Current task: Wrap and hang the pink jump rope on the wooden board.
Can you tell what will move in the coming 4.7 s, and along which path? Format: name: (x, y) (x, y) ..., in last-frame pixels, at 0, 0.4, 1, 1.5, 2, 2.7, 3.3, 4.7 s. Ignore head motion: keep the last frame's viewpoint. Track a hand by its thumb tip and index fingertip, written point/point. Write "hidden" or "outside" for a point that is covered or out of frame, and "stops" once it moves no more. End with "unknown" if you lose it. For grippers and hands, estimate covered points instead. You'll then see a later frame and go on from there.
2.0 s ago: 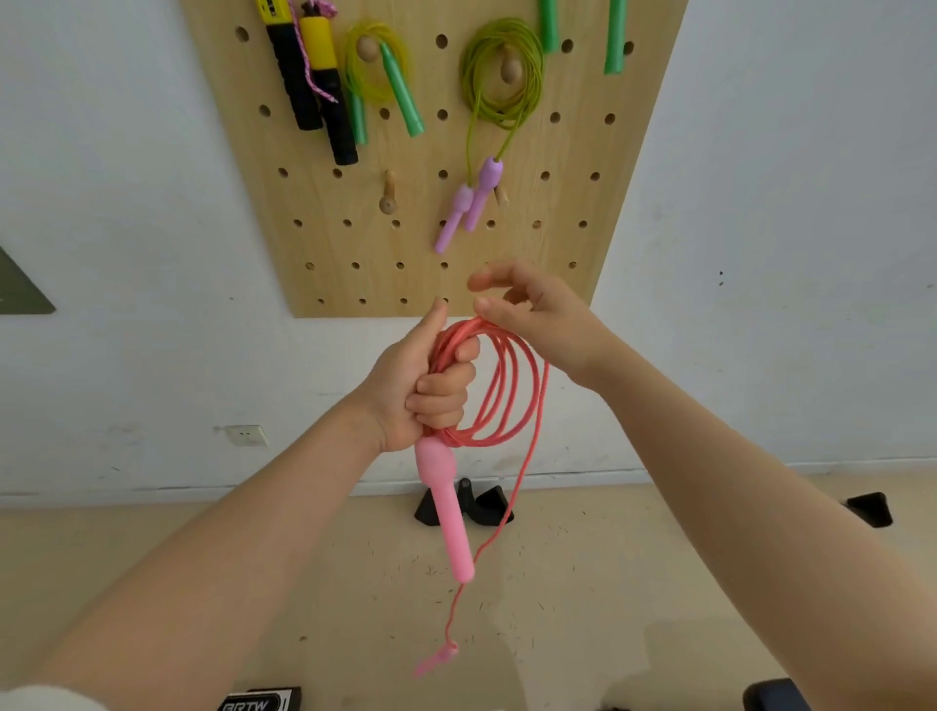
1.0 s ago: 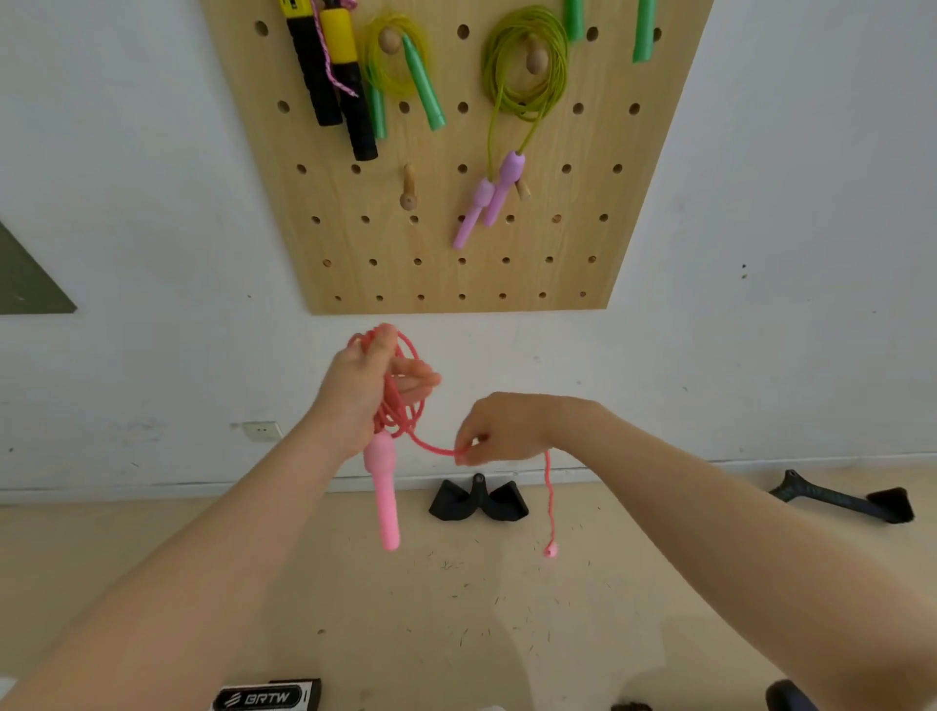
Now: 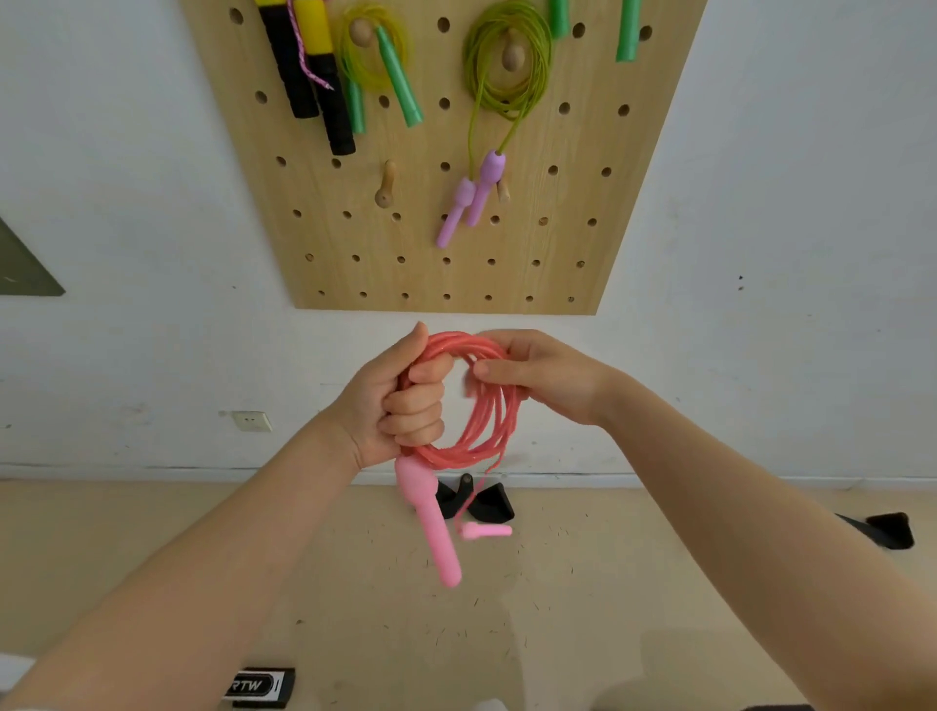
pink jump rope: (461, 399) (464, 356) (281, 428) (375, 451) (387, 410) (302, 398) (236, 474) (220, 443)
left hand: (443, 321)/(434, 376) (415, 285)/(452, 321) (308, 397)/(320, 376) (356, 377)/(386, 458) (331, 339)/(359, 386) (292, 340)/(305, 376) (271, 416)/(260, 449) (239, 340)/(256, 383)
right hand: (471, 371)/(453, 361) (487, 344)/(476, 359) (333, 504)/(353, 518) (409, 360)/(426, 365) (403, 393)/(393, 392) (386, 491)/(389, 488) (249, 493)/(231, 489) (217, 395)/(224, 354)

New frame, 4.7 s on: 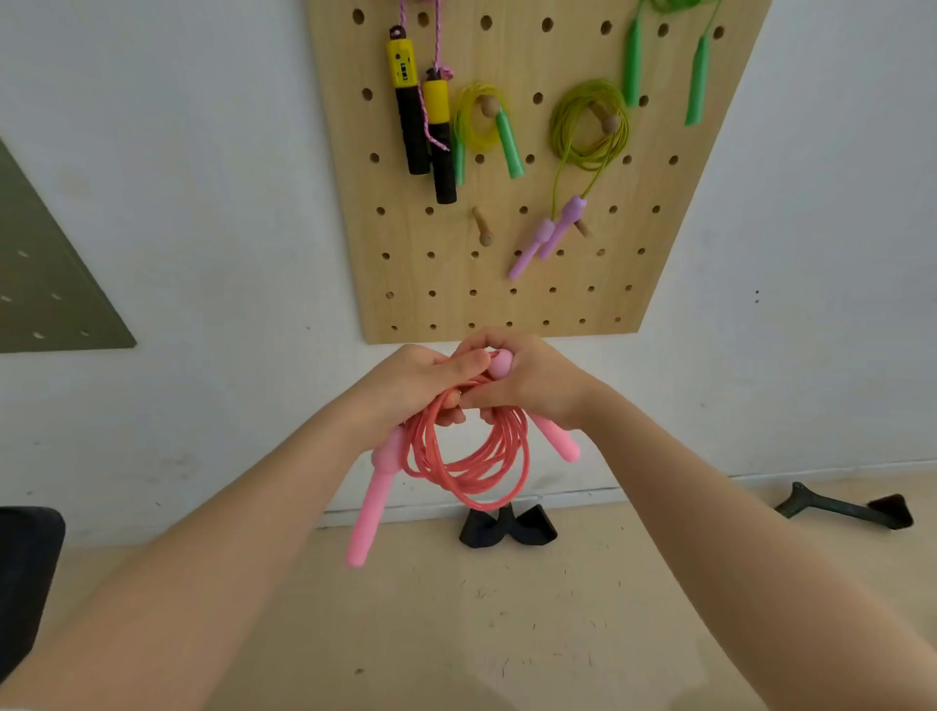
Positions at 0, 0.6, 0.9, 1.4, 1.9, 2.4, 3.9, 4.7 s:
pink jump rope: (466, 443) (498, 371) (490, 389) (389, 381) (202, 293) (5, 276) outside outside
left hand: (491, 352)/(477, 392) (476, 339)/(484, 333) (486, 373)/(494, 336) (377, 348)/(390, 326) (167, 278)/(178, 263) outside outside outside
right hand: (461, 402)/(457, 368) (523, 321)/(525, 318) (520, 322)/(512, 338) (405, 331)/(394, 341) (178, 264)/(179, 264) (12, 254)/outside outside outside

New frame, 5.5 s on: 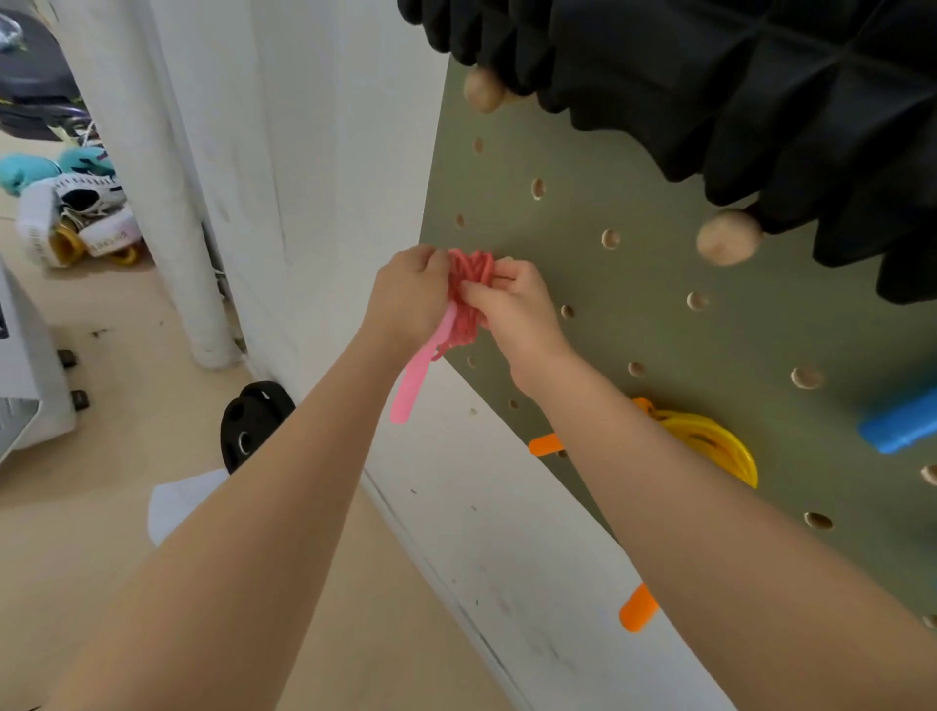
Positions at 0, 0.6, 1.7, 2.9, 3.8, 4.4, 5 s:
pink jump rope: (464, 301) (329, 379) (464, 306) (500, 302) (500, 302) (495, 289) (483, 298)
left hand: (437, 256)/(456, 278) (353, 371)/(330, 332) (450, 272)/(467, 262) (544, 429)/(536, 359) (491, 483)/(488, 443) (446, 399)/(477, 420) (410, 301)/(420, 254)
right hand: (458, 287)/(460, 275) (355, 416)/(339, 348) (476, 282)/(466, 248) (656, 465)/(627, 407) (583, 473)/(582, 435) (449, 350)/(451, 365) (495, 331)/(503, 356)

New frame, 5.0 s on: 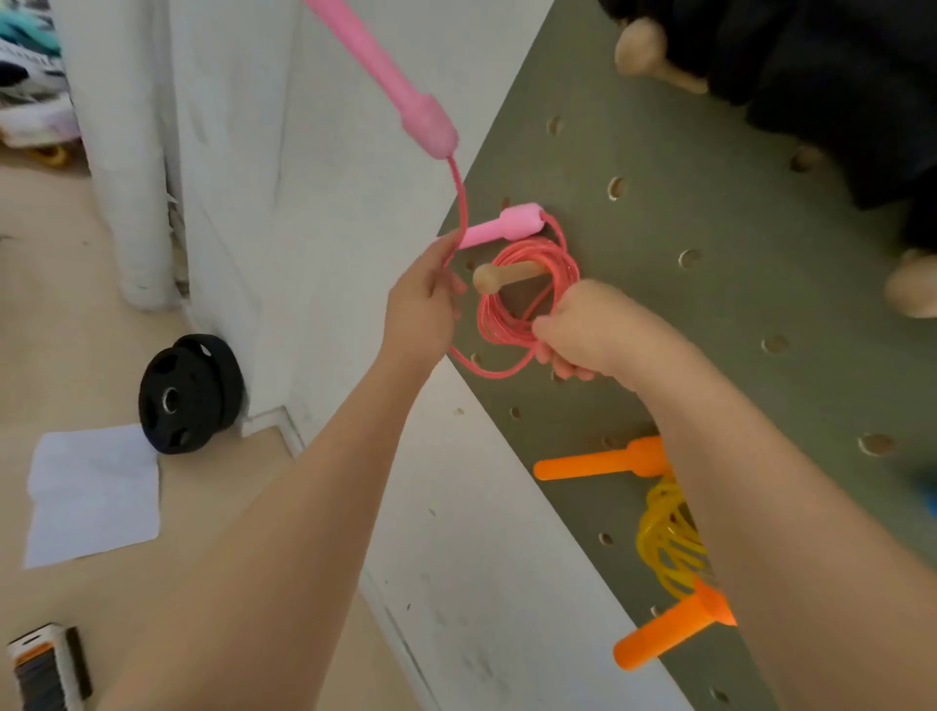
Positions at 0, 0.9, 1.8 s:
left hand: (438, 280)/(459, 229) (498, 265)/(501, 271) (516, 245)/(513, 223)
right hand: (538, 333)/(541, 362) (459, 229)/(458, 193) (543, 289)/(569, 253)

